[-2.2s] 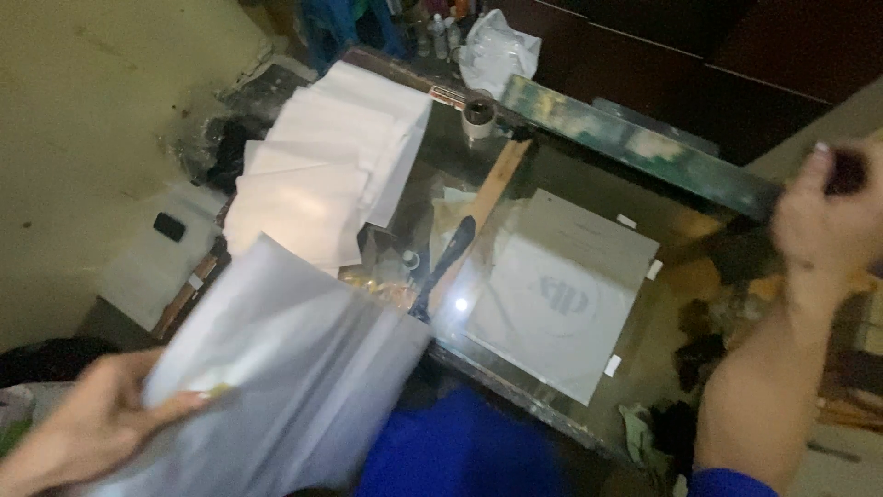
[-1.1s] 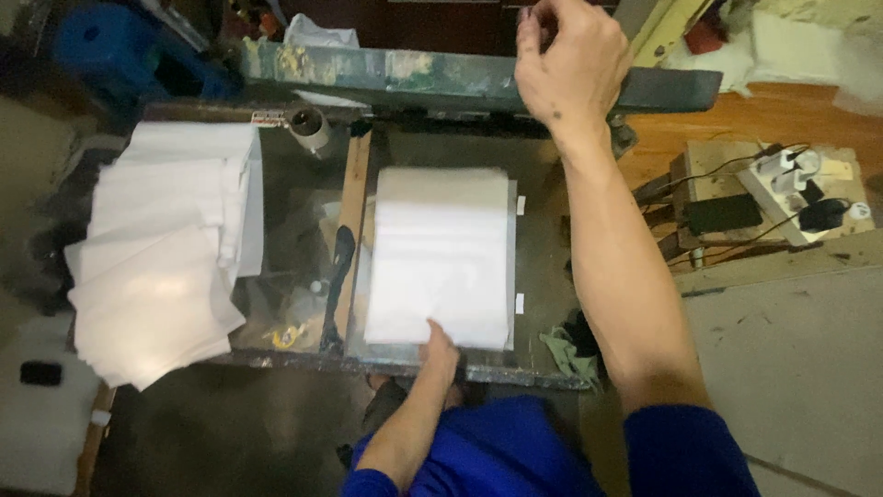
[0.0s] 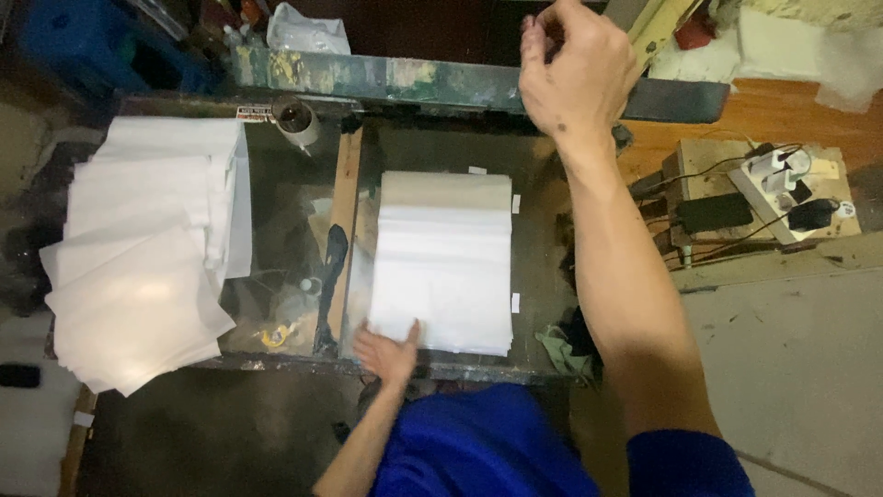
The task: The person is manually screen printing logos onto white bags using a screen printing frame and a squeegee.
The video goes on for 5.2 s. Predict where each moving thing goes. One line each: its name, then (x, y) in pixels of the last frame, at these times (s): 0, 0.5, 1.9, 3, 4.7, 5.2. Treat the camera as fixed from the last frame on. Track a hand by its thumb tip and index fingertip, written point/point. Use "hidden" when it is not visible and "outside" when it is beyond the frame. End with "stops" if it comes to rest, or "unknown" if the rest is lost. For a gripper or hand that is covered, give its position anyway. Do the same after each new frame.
wooden screen printing frame: (462, 83) (452, 72) (434, 49) (459, 25) hidden hidden
black squeegee: (550, 33) (552, 33) (540, 13) outside hidden hidden
left hand: (420, 324)/(369, 329) (402, 319)/(366, 306) (472, 268)/(462, 227) (480, 216)/(476, 205) (413, 346)/(364, 319) (376, 344)/(371, 286)
right hand: (532, 24)/(539, 31) (535, 14)/(552, 20) outside/(527, 5) outside unknown

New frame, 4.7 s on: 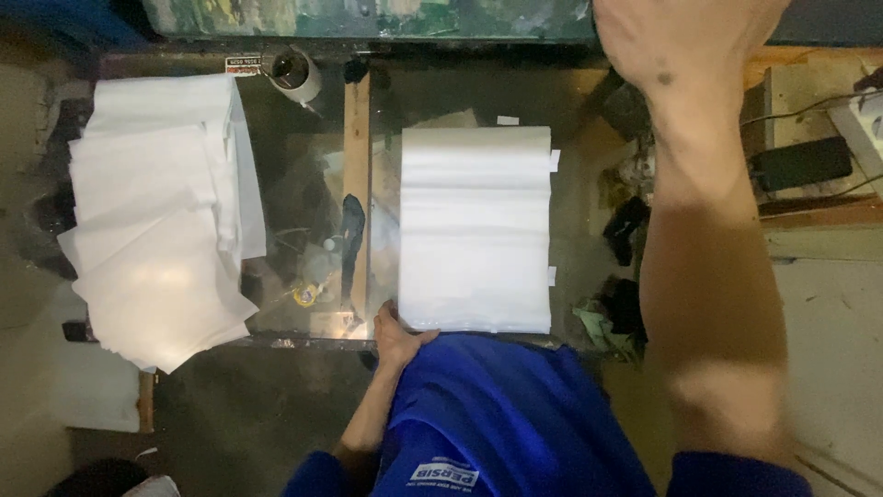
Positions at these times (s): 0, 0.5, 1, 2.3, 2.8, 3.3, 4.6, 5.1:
stack of white plastic bags: (475, 229) (474, 230) (471, 234) (415, 291) stops
wooden screen printing frame: hidden hidden (482, 24) hidden hidden (542, 43) (482, 195) (471, 198)
black squeegee: hidden hidden hidden hidden hidden hidden (490, 85) (469, 273)
loose bundle of white bags: (159, 283) (159, 283) (159, 283) (148, 327) (168, 289) (160, 294) (164, 286) (164, 286)
left hand: (439, 332)/(387, 300) (401, 331)/(392, 269) (554, 323)/(567, 313) (289, 296)/(268, 311) (181, 310)/(173, 343) (159, 346)/(174, 373) (359, 311)/(370, 313) (357, 307)/(365, 310)

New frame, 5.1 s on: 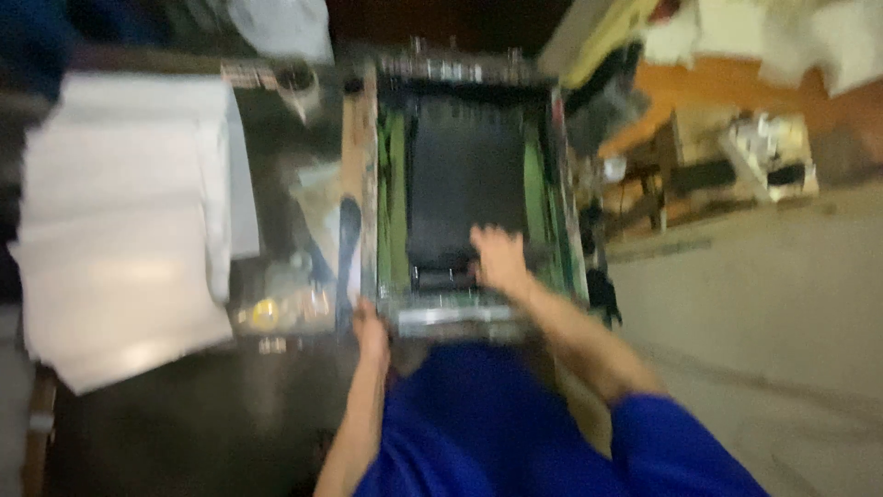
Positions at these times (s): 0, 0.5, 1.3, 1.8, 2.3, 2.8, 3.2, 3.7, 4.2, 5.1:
wooden screen printing frame: (472, 193) (474, 181) (495, 144) (490, 157) (485, 169) (481, 179) (467, 187) (462, 175) (463, 170) (509, 87)
black squeegee: (472, 262) (475, 225) (536, 191) (522, 213) (510, 231) (500, 248) (481, 96) (474, 245) (474, 129) (621, 55)
translucent bag with black logo: hidden hidden (476, 272) (476, 213) (325, 223) (250, 221) (250, 221) (250, 221) hidden hidden
left hand: (363, 298)/(364, 307) (366, 286)/(371, 296) (363, 246)/(338, 238) (429, 271)/(421, 272) (217, 245)/(228, 243) (404, 297)/(383, 277) (406, 311)/(385, 290) (402, 305)/(370, 291) (402, 299)/(371, 291) (417, 289)/(405, 260)
right hand: (473, 267)/(474, 238) (473, 217)/(472, 192) (550, 210)/(559, 177) unknown

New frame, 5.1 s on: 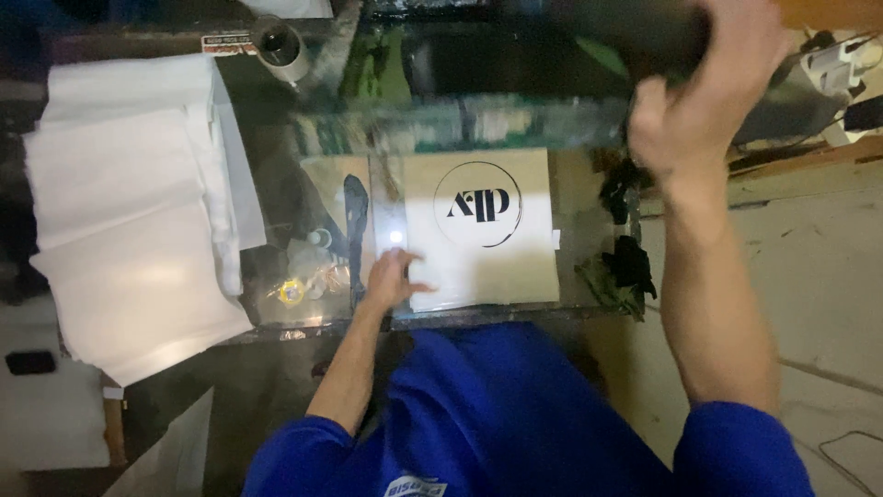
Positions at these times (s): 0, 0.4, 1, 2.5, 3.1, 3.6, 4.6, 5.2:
wooden screen printing frame: (517, 83) outside hidden (475, 154) (477, 164) (483, 154) hidden (479, 165)
black squeegee: (662, 34) hidden hidden (492, 238) (482, 74) (513, 246) hidden (500, 232)
translucent bag with black logo: (480, 214) (482, 194) (332, 219) hidden hidden hidden hidden hidden
translucent bag with black logo: hidden hidden hidden hidden hidden hidden (325, 212) (265, 227)
left hand: (435, 284)/(421, 253) (419, 260)/(418, 259) (230, 263)/(240, 252) (416, 300)/(378, 293) (411, 299)/(381, 282) (402, 288)/(382, 272) (226, 224)/(222, 216) (411, 298)/(379, 284)
right hand: (650, 67)/(686, 14) outside unknown

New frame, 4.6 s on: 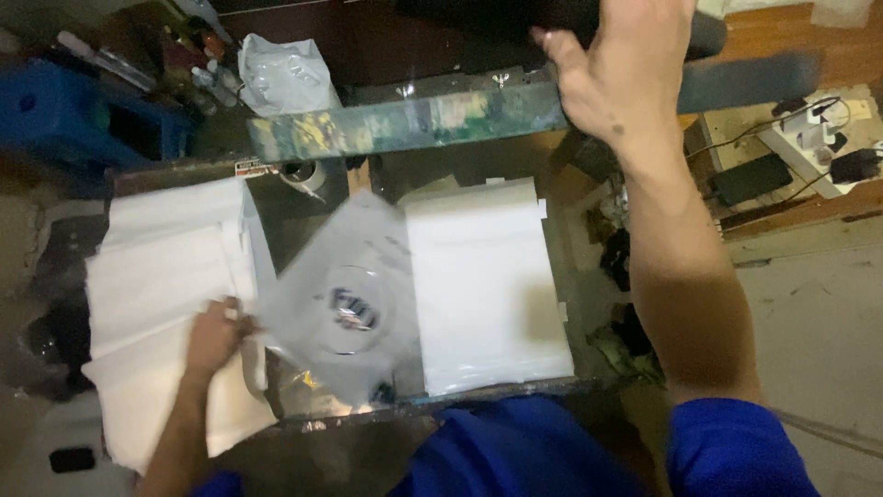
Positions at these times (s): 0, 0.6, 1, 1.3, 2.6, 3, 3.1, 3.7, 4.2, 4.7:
wooden screen printing frame: hidden (480, 254) (477, 242) (478, 246) hidden hidden (516, 128) (519, 128) (523, 119) (498, 149)
black squeegee: hidden (505, 316) (485, 241) (474, 190) hidden hidden (620, 51) (560, 40) (548, 26) (553, 53)
translucent bag with black logo: (345, 301) (290, 321) (290, 321) (290, 321) (290, 321) (290, 321) (290, 321) (290, 321) hidden hidden
translucent bag with black logo: hidden hidden hidden hidden (484, 282) (468, 284) (468, 286) (473, 293) (459, 294) (263, 359)
left hand: (256, 326)/(253, 317) (426, 385)/(396, 371) (424, 383)/(395, 368) (424, 386)/(397, 368) (437, 358)/(432, 358) (412, 356)/(394, 343) (411, 358)/(387, 354) (433, 371)/(419, 389) (382, 343)/(378, 352) (176, 390)/(126, 403)

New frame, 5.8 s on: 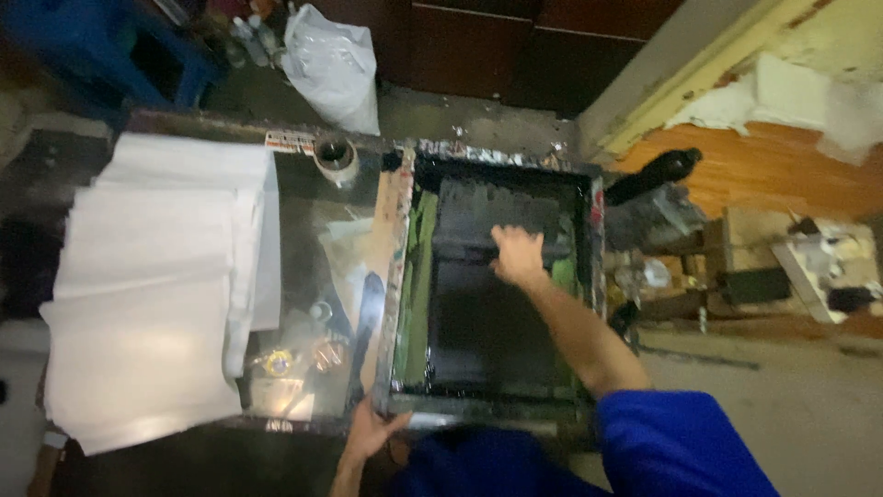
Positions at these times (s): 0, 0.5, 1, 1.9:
wooden screen printing frame: (494, 287) (493, 286) (492, 286) (572, 275)
black squeegee: (499, 248) (499, 375) (500, 205) (645, 230)
left hand: (410, 411)/(387, 384) (410, 411)/(377, 396) (410, 406)/(384, 401) outside
right hand: (495, 266)/(497, 230) (492, 388)/(493, 358) (495, 231)/(500, 201) (640, 278)/(667, 226)

